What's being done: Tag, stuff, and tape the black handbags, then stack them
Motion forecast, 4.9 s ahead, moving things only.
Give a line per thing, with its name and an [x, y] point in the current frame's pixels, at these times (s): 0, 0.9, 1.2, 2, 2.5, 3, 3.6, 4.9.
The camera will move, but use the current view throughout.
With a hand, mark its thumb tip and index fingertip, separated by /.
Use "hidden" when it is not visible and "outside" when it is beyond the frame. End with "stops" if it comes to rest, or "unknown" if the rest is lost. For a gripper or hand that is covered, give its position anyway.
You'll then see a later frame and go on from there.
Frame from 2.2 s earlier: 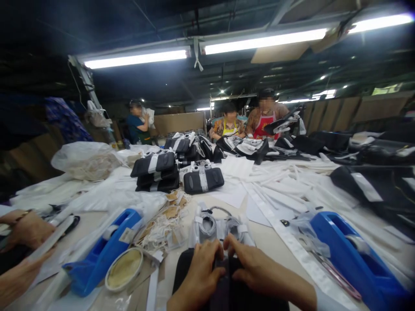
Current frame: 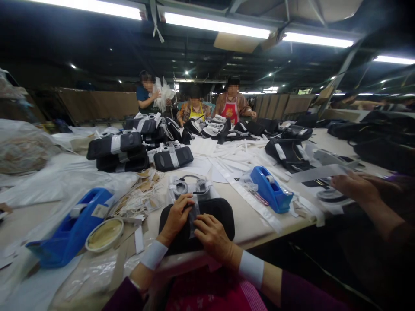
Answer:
clear plastic strip: [194, 218] [197, 226] [198, 226] [201, 243] [195, 226] [197, 236] [196, 261] [195, 225]
left hand: [189, 206]/[195, 205] [195, 220]/[203, 208] [197, 223]/[203, 210] [200, 234]/[204, 211] [197, 238]/[202, 210] [197, 235]/[203, 211] [197, 227]/[203, 210] [188, 219]/[193, 197]
right hand: [195, 234]/[195, 236] [219, 254]/[208, 250] [221, 259]/[210, 258] [202, 276]/[199, 279] unknown

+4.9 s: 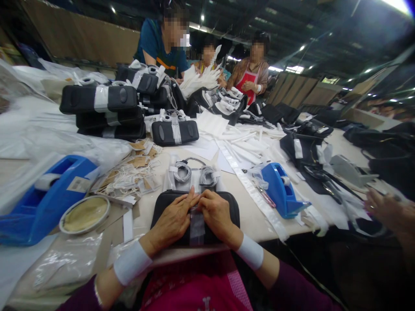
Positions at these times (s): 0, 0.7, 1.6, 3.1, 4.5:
black handbag with wrapped handles: [196, 217] [202, 213] [207, 218] [217, 216] [200, 226]
clear plastic strip: [197, 223] [201, 216] [202, 217] [211, 210] [200, 228]
piece of clear tape: hidden hidden hidden [315, 202] [187, 188]
left hand: [188, 214]/[199, 191] [184, 228]/[195, 212] [191, 234]/[199, 221] [187, 229]/[201, 219] [192, 234]/[204, 221]
right hand: [202, 203]/[198, 209] [200, 202]/[200, 207] [199, 200]/[200, 202] [320, 207]/[316, 204] [191, 202]/[193, 201]

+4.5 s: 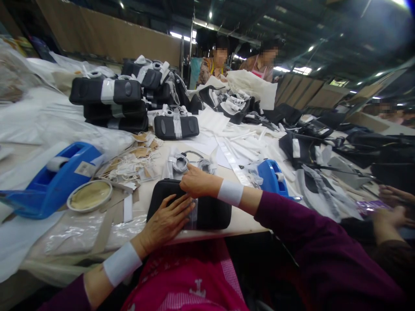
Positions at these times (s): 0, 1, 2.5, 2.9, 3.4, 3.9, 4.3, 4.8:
black handbag with wrapped handles: [190, 204] [196, 200] [194, 193] stops
clear plastic strip: [192, 209] [193, 199] [195, 196] stops
brown hang tag with string: hidden hidden hidden [144, 153] [138, 130] [131, 146] [131, 152] [151, 148]
left hand: [186, 218]/[197, 207] [186, 216]/[199, 206] [158, 190]/[160, 183] [146, 161]/[147, 161] [141, 119]/[136, 121] [121, 121]/[120, 115] [103, 130]/[110, 125] [131, 97]/[121, 89]
right hand: [187, 190]/[189, 190] [193, 179]/[191, 174] [216, 184]/[217, 176] [221, 169]/[220, 165] [162, 135]/[160, 119] [123, 135]/[120, 130] [117, 144]/[128, 151] [151, 153]/[151, 153]

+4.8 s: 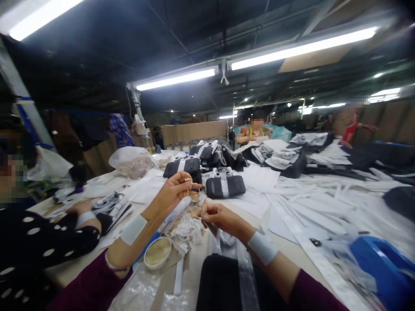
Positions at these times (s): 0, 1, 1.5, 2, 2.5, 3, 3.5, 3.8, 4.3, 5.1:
black handbag with wrapped handles: [241, 283] [247, 296] [247, 294] [250, 283] [260, 282] [260, 282] [260, 282] [260, 282] [262, 279] [291, 252]
clear plastic strip: [247, 279] [249, 281] [248, 279] [248, 273] [255, 278] [255, 278] [255, 278] [255, 278] [258, 276] [280, 253]
brown hang tag with string: [203, 215] [256, 197] [252, 208] [248, 219] [249, 206] [244, 215] [246, 206] [254, 204] [257, 217] [257, 217]
left hand: [194, 184]/[191, 179] [239, 224]/[242, 229] [245, 224]/[243, 226] [241, 221]/[242, 223] [245, 208]/[242, 211] [245, 207]/[241, 209] [248, 201]/[250, 204] [257, 221]/[257, 223] [206, 246]/[205, 243] [283, 238]/[292, 238]
right hand: [203, 219]/[203, 218] [257, 195]/[255, 197] [248, 226]/[245, 226] [248, 221]/[246, 220] [254, 211]/[249, 208] [249, 215]/[248, 213] [255, 216]/[249, 208] [260, 202]/[256, 206] [310, 271]/[295, 263] [298, 273]/[293, 260]

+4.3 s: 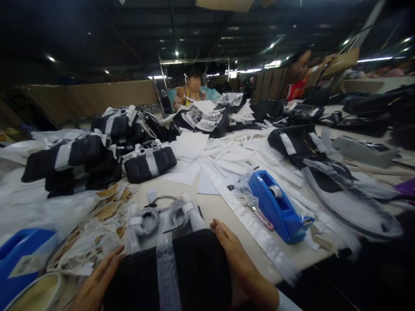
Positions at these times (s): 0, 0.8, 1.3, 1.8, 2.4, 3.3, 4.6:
black handbag with wrapped handles: [169, 272] [195, 228] [200, 225] [200, 222] [197, 229] [197, 228] [200, 226]
clear plastic strip: [167, 270] [182, 237] hidden hidden hidden hidden hidden
left hand: [112, 261]/[119, 251] [199, 207]/[207, 202] [205, 228]/[204, 219] [201, 226]/[197, 218] [203, 233]/[199, 227] [211, 229]/[204, 232] [205, 230]/[204, 230]
right hand: [219, 226]/[212, 221] [211, 233]/[211, 218] [206, 260]/[209, 230] [203, 250]/[197, 241] [196, 264]/[194, 248] [201, 273]/[196, 248] [209, 243]/[207, 236]

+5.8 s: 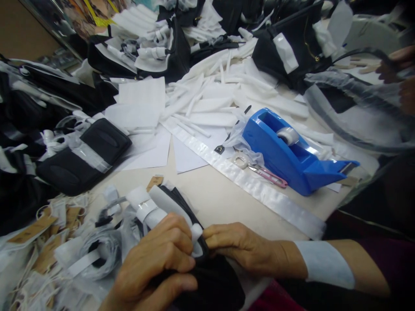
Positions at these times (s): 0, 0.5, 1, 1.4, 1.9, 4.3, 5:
black handbag with wrapped handles: [178, 276] [182, 269] [186, 274] [187, 271] [190, 268] hidden [187, 265]
left hand: [191, 279]/[192, 285] [195, 271]/[200, 278] [175, 252]/[187, 247] [185, 238]/[195, 233] [186, 227]/[201, 211] unknown
right hand: [213, 253]/[199, 267] [223, 272]/[205, 277] [222, 281]/[212, 274] [228, 276]/[226, 278] [200, 260]/[204, 204] unknown

